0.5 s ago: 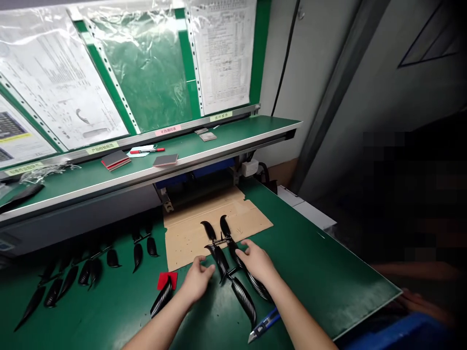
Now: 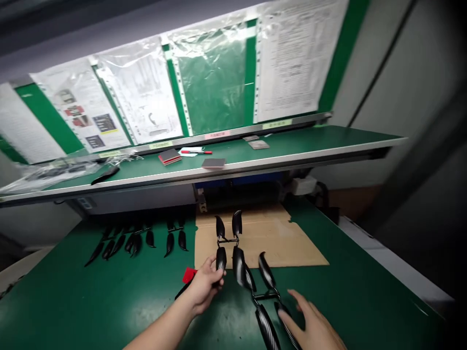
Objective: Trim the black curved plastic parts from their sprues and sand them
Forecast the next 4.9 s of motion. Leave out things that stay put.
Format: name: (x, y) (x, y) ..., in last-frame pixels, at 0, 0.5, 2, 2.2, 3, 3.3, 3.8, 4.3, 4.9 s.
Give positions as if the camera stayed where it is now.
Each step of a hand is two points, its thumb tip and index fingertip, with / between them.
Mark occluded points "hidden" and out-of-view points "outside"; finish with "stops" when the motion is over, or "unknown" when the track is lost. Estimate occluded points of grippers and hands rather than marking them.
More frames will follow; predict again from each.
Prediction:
sprue with four black curved parts: (229, 241) (105, 301) (80, 300) stops
sprue with four black curved parts: (266, 296) (247, 272) (123, 303) stops
stack of black curved plastic parts: (183, 290) (183, 290) (187, 302) (189, 317) (190, 346) (193, 346) (194, 348) (193, 344) (191, 332)
left hand: (223, 270)/(218, 256) (94, 319)/(87, 320) (192, 311)/(192, 302) (189, 311)/(195, 303) outside/(187, 323) outside/(192, 323) outside/(189, 325) outside/(189, 322) (191, 343)/(190, 310)
right hand: (283, 305)/(287, 290) (258, 292)/(261, 276) unknown

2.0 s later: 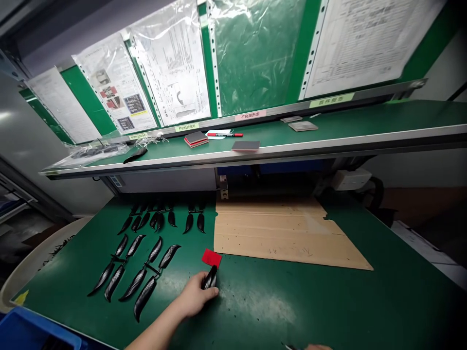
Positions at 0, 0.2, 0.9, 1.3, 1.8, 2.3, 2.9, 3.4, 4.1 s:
stack of black curved plastic parts: (210, 279) (215, 293) (221, 318) (223, 319) (225, 322) (224, 318) (221, 306) (213, 306) (214, 314)
blue utility knife: hidden hidden (270, 338) (275, 342) (258, 343) (256, 347) outside (268, 338) outside
left hand: (215, 288)/(215, 280) (215, 288)/(221, 282) (219, 338)/(217, 298) (224, 339)/(222, 299) (222, 336)/(220, 300) (220, 332)/(219, 297) (221, 316)/(219, 288) (214, 311)/(211, 285) (215, 323)/(211, 292)

